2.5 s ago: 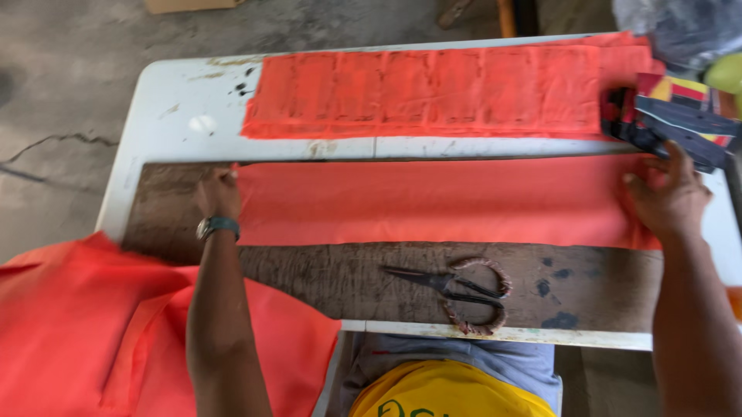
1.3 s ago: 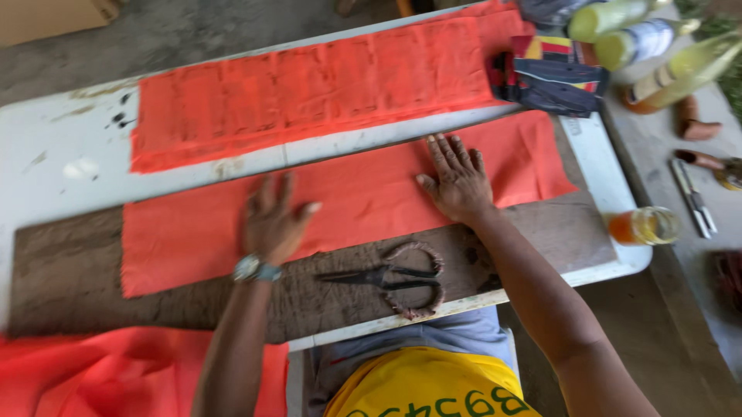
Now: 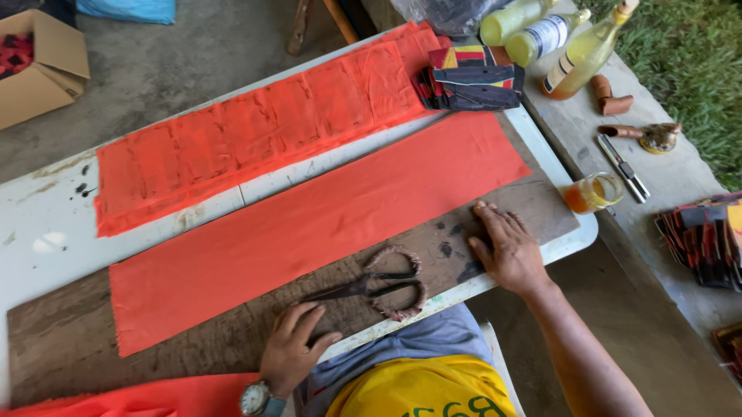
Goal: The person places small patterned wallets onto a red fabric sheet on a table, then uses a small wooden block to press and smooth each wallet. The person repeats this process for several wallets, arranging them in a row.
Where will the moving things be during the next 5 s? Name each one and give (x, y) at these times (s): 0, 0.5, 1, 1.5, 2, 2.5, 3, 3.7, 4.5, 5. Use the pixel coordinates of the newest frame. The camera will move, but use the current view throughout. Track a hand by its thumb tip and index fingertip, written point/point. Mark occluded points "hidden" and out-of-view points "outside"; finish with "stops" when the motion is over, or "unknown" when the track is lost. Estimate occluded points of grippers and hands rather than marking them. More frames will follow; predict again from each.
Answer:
black scissors with wrapped handles: (369, 285) (383, 278) (278, 243) (271, 257) stops
small glass jar of amber glue: (592, 193) (592, 193) (592, 193) (592, 193) (599, 183) (600, 158) (585, 152) (598, 147) stops
patchwork leather wallet: (475, 74) (475, 74) (475, 74) (475, 74) (471, 43) (449, 194) (453, 246) (458, 247) (503, 204) (503, 190)
left hand: (337, 336)/(321, 305) (382, 289)/(375, 266) (284, 250)/(273, 237) (445, 64)/(410, 45) (444, 45)/(435, 39) (413, 172)/(407, 167) (423, 224)/(420, 216) (431, 245)/(426, 212) (481, 190)/(486, 163) (497, 208)/(477, 186)
right hand: (472, 240)/(482, 204) (496, 236)/(505, 207) (497, 236)/(502, 207) (532, 225)/(585, 192) (579, 183)/(663, 144) (579, 161)/(653, 122) (559, 173)/(626, 116) (616, 183)/(591, 151) (640, 187)/(614, 161) (584, 265)/(606, 224)

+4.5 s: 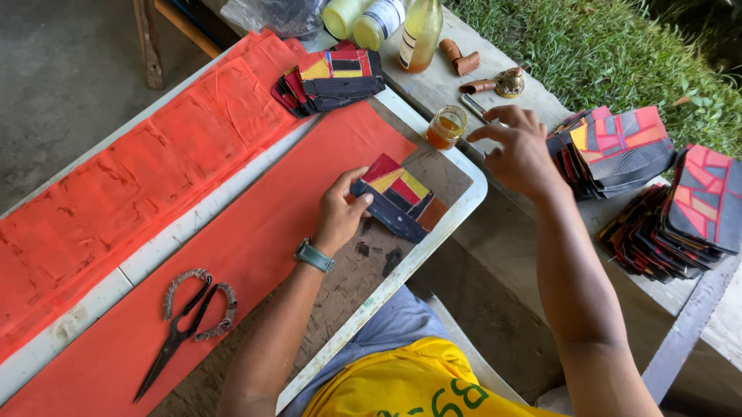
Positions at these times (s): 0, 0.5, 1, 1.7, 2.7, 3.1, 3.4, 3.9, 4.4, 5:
patchwork leather wallet: (398, 198) (396, 184) (413, 214) (398, 213) (393, 215) (397, 214) (400, 213) (409, 218) (416, 217) (419, 204)
left hand: (370, 195)/(366, 167) (386, 209)/(366, 190) (425, 261)/(420, 223) (408, 242)/(396, 220) (403, 248)/(423, 228) (420, 244)/(438, 220) (421, 235)/(422, 204) (405, 234)/(412, 211) (410, 231)/(394, 194) (408, 222)/(413, 191)
right hand: (497, 153)/(470, 137) (475, 237)/(483, 194) (451, 217)/(469, 173) (459, 253)/(473, 210) (457, 250)/(471, 201) (463, 263)/(459, 211) (453, 261)/(447, 217) (445, 272)/(437, 213) (455, 163)/(458, 125) (478, 172)/(476, 148)

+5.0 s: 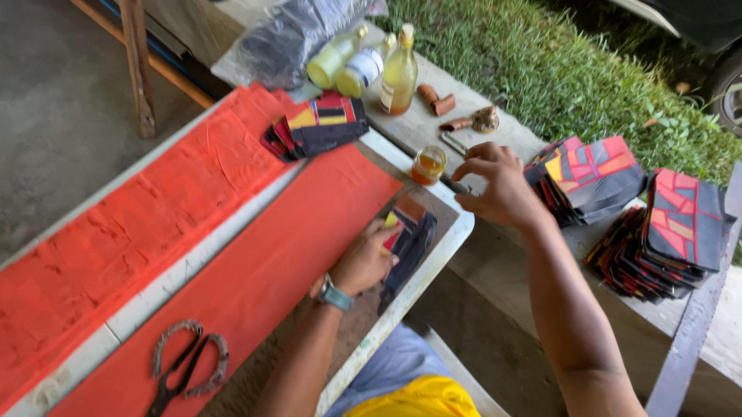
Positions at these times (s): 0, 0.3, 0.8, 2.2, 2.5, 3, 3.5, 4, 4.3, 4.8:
patchwork leather wallet: (406, 237) (405, 231) (403, 232) (380, 227) (380, 229) (387, 225) (408, 240) stops
left hand: (397, 254)/(399, 223) (390, 253)/(398, 219) (392, 256)/(397, 219) (393, 261)/(400, 243) (395, 263)/(397, 241) (391, 253)/(398, 238) (404, 260)/(405, 236) (398, 260)/(406, 228) stops
right hand: (461, 201)/(456, 178) (458, 297)/(436, 235) (435, 319)/(410, 259) (449, 287)/(431, 227) (439, 282)/(424, 234) (436, 303)/(415, 264) (432, 180)/(437, 151) (470, 207)/(460, 172) (460, 280)/(444, 216) (444, 309)/(421, 249)

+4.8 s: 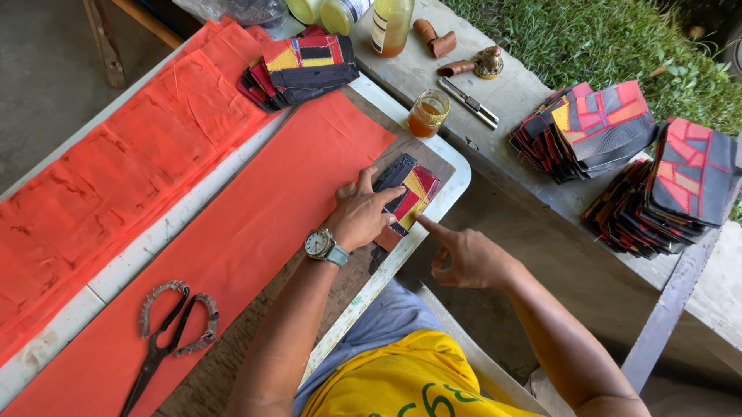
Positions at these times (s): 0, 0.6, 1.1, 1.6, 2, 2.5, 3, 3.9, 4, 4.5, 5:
patchwork leather wallet: (403, 199) (401, 199) (403, 206) (404, 197) (398, 205) (398, 204) (399, 202) (378, 193) (378, 195) (377, 197) (406, 199)
left hand: (392, 220)/(400, 188) (390, 219)/(396, 187) (399, 208)/(393, 171) (396, 197)/(384, 166) (396, 201)/(384, 152) (397, 201)/(386, 167) (397, 199)/(386, 169) (371, 195)/(352, 188) (372, 194)/(352, 187) (370, 197)/(350, 186) (284, 186)/(275, 181)
right hand: (439, 275)/(417, 214) (417, 293)/(395, 242) (442, 221)/(436, 187) (438, 244)/(415, 218) (444, 130)/(437, 108) (459, 229)/(448, 161) (423, 291)/(397, 236) (432, 260)/(418, 209) (437, 263)/(418, 216) (430, 263)/(404, 234) (440, 214)/(474, 158)

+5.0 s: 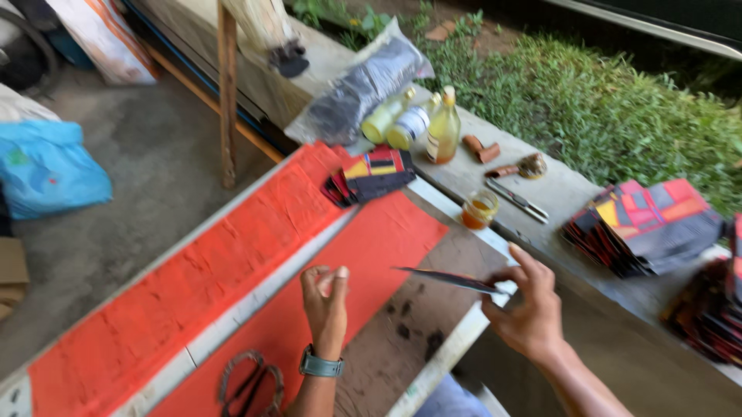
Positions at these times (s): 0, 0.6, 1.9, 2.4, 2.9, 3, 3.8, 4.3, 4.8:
patchwork leather wallet: (452, 280) (486, 282) (375, 223) (388, 227) (394, 223) (395, 221) (398, 214) (391, 213) (391, 213)
stack of patchwork wallets: (371, 176) (373, 154) (355, 164) stops
left hand: (345, 266)/(338, 261) (371, 179)/(363, 153) (354, 212)/(340, 195) (370, 213)/(355, 199) (371, 217)/(355, 202) (375, 219)/(357, 203) (388, 230)/(360, 201) (442, 340)/(461, 330) (318, 278)/(316, 264)
right hand: (487, 296)/(514, 245) (509, 302)/(544, 261) (440, 261)/(464, 224) (435, 258)/(455, 212) (432, 264)/(443, 215) (436, 265)/(446, 215) (442, 259)/(448, 210) (447, 232)/(459, 201) (385, 197)/(372, 192)

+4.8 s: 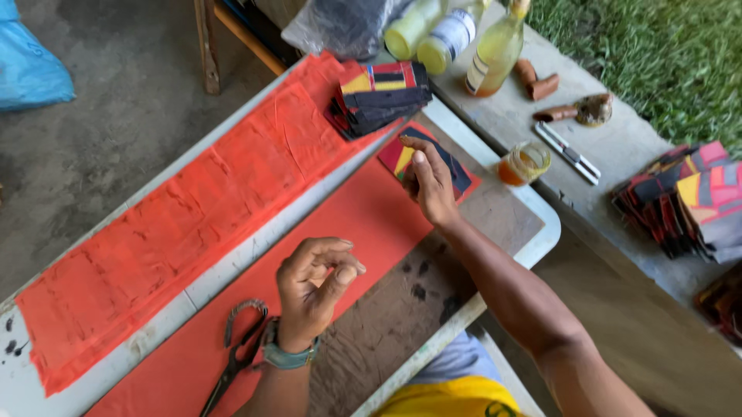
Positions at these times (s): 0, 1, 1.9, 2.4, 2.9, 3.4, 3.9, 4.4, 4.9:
left hand: (349, 266)/(345, 245) (318, 183)/(343, 183) (327, 171)/(350, 174) (389, 203)/(382, 196) (394, 222)/(383, 206) (395, 224)/(384, 202) (397, 223)/(386, 204) (408, 227)/(398, 213) (405, 226)/(397, 217)
right hand: (424, 151)/(406, 141) (355, 108)/(349, 141) (482, 130)/(459, 135) (421, 159)/(398, 165) (342, 132)/(350, 156) (381, 102)/(383, 132) (430, 77)/(408, 106) (479, 125)/(455, 136) (502, 139)/(471, 151)

